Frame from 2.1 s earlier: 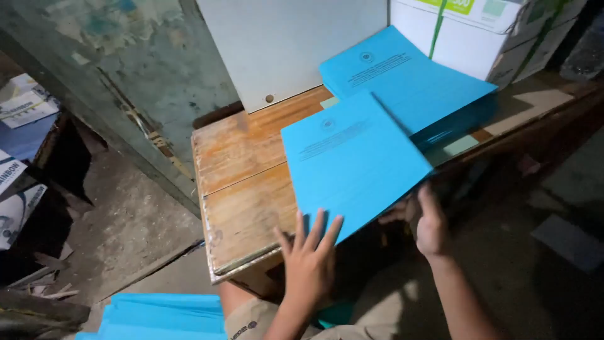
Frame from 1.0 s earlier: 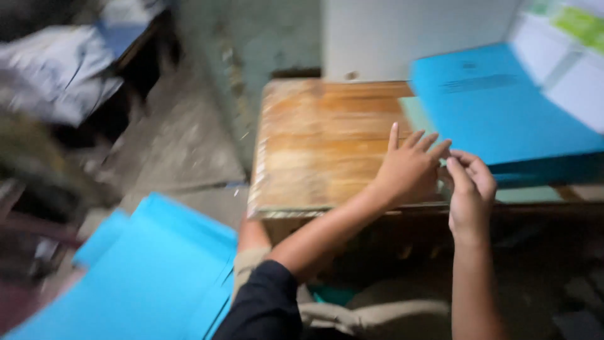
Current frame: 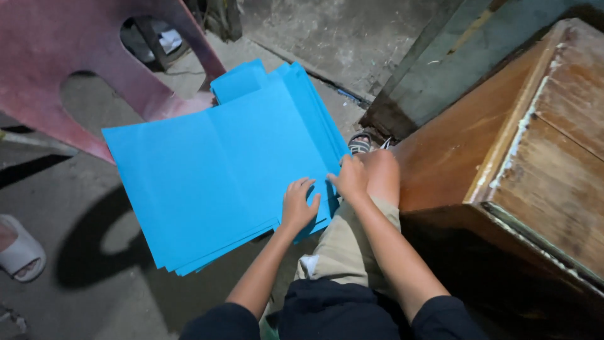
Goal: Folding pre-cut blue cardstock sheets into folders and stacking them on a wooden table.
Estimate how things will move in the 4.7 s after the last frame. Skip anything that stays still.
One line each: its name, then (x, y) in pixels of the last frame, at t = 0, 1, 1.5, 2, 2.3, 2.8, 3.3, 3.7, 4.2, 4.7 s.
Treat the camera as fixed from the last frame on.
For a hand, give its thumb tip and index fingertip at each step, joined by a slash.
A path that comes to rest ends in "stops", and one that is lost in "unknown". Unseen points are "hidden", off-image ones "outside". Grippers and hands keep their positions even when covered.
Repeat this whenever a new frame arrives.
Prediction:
blue cardstock folder: (222, 179) (360, 126) outside outside outside outside outside outside (561, 167) (574, 154)
left hand: (318, 194)/(315, 181) (391, 196)/(409, 149) outside outside outside outside outside outside outside outside
right hand: (329, 176)/(343, 166) (459, 151)/(457, 151) outside outside outside outside outside outside outside outside

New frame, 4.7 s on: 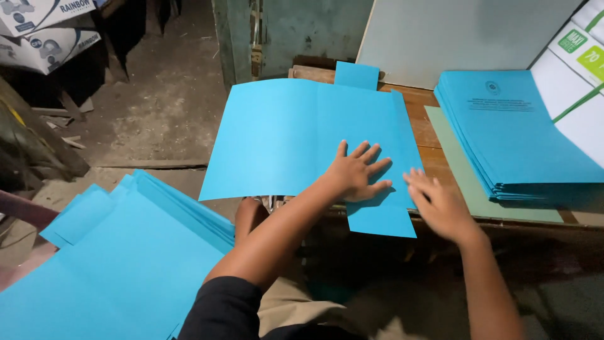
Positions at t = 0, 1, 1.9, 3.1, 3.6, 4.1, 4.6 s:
blue cardstock folder: (316, 140) (330, 143) (316, 171) (282, 170) (287, 170) (287, 175) (322, 191)
left hand: (392, 183)/(389, 161) (387, 213)/(391, 172) (386, 215)/(389, 181) (371, 139)/(361, 118) (367, 133)/(362, 118) (367, 135)/(355, 113) (382, 163)/(369, 135)
right hand: (410, 188)/(405, 180) (401, 196)/(419, 176) (405, 146)/(409, 133) (368, 119)/(368, 114) (366, 121)/(371, 112) (368, 126)/(365, 118) (373, 124)/(389, 112)

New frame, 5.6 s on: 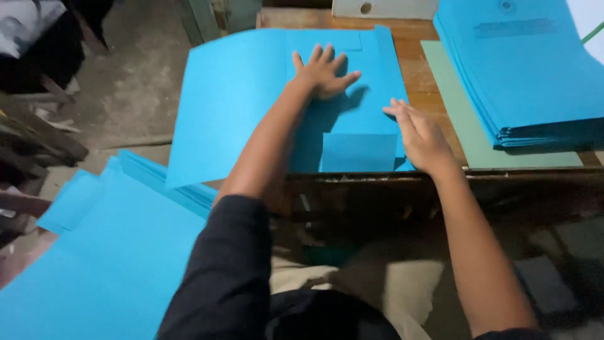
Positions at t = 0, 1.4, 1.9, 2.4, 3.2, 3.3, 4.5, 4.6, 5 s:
blue cardstock folder: (302, 115) (289, 103) (362, 77) (368, 117) (386, 104) (381, 107) (387, 112) (385, 108) (371, 104)
left hand: (359, 75)/(344, 52) (273, 174)/(240, 146) (347, 191)/(363, 159) (375, 213)/(400, 186) (316, 72)/(299, 53) (322, 92)/(302, 66) (333, 154)/(296, 100) (327, 148)/(295, 101) (313, 136)/(301, 103)
right hand: (398, 106)/(382, 109) (368, 139)/(377, 113) (412, 100)/(407, 92) (400, 124)/(406, 104) (335, 140)/(347, 113) (336, 140)/(346, 113) (295, 72)/(291, 61) (294, 68)/(291, 56) (314, 127)/(308, 107)

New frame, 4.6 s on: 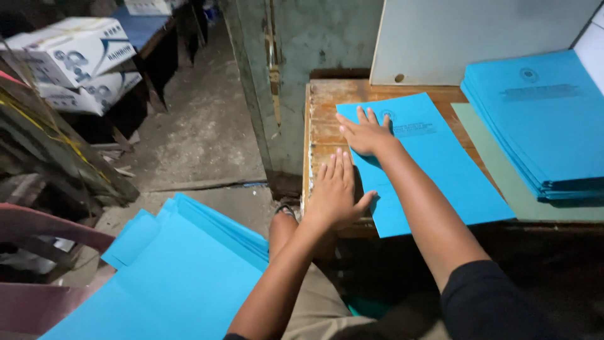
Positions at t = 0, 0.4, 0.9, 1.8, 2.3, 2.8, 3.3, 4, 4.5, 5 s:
blue cardstock folder: (427, 161) (415, 157) (421, 161) (513, 121) (582, 128) (569, 114) hidden hidden hidden (570, 115)
blue cardstock folder: (165, 288) (165, 288) (165, 288) (165, 288) (165, 288) (165, 288) (165, 288) (120, 335) (131, 241) (382, 167)
left hand: (376, 196)/(346, 155) (362, 184)/(350, 156) (387, 197)/(364, 164) (387, 207)/(375, 165) (388, 205)/(375, 170) (387, 204)/(372, 171) (256, 207)/(242, 186) (226, 294)/(208, 284) (272, 277)/(231, 235) (406, 224)/(397, 180)
right hand: (341, 127)/(337, 117) (363, 177)/(356, 159) (387, 250)/(401, 201) (581, 160)/(594, 137) (511, 169)/(499, 164) (508, 150)/(514, 143) (267, 231)/(260, 205) (243, 259)/(244, 252) (286, 184)/(286, 177) (480, 203)/(479, 191)

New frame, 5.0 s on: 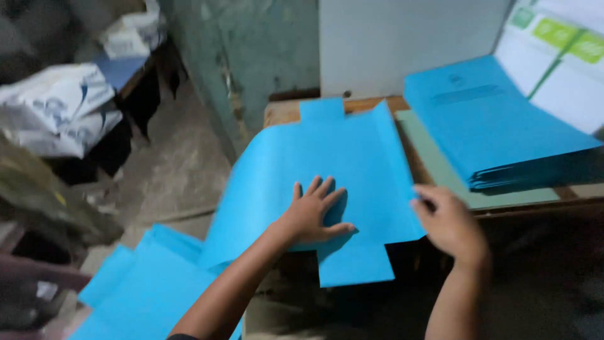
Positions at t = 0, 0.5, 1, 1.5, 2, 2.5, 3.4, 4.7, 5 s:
blue cardstock folder: (297, 179) (304, 190) (302, 192) (291, 191) (294, 191) (293, 194) (292, 178) (290, 182) (296, 208)
left hand: (351, 230)/(344, 190) (389, 177)/(383, 155) (385, 135)/(380, 125) (375, 187)/(371, 165) (380, 189)/(374, 164) (379, 187)/(369, 162) (374, 167)/(366, 147) (347, 225)/(348, 199) (353, 260)/(357, 236)
right hand: (414, 202)/(414, 192) (390, 194)/(384, 181) (390, 195)/(387, 186) (390, 194)/(385, 177) (373, 132)/(371, 124) (379, 153)/(378, 141) (384, 249)/(398, 205) (392, 194)/(402, 198) (385, 169)/(388, 164)

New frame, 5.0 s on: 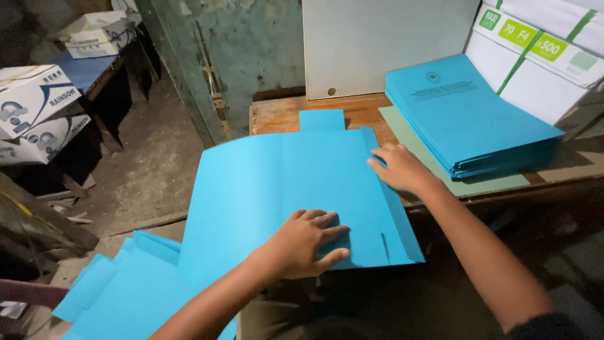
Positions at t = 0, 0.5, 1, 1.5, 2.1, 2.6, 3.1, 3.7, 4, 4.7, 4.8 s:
blue cardstock folder: (288, 200) (296, 208) (293, 209) (293, 210) (297, 208) (296, 209) (287, 208) (294, 187) (295, 182) (352, 173) (346, 171)
left hand: (346, 248)/(348, 226) (313, 145)/(287, 122) (316, 146)/(296, 120) (325, 155)/(314, 139) (325, 156)/(321, 140) (320, 155)/(307, 143) (281, 279)/(254, 240) (290, 261)/(246, 229) (301, 244)/(250, 214) (351, 242)/(343, 206) (337, 216)/(324, 187)
right hand: (371, 160)/(373, 156) (359, 144)/(373, 149) (358, 144)/(371, 151) (356, 141)/(362, 142) (323, 147)/(334, 133) (331, 141)/(345, 128) (336, 142)/(337, 128) (346, 139)/(352, 127) (357, 187)/(364, 157) (379, 165)/(384, 136) (361, 176)/(361, 157)

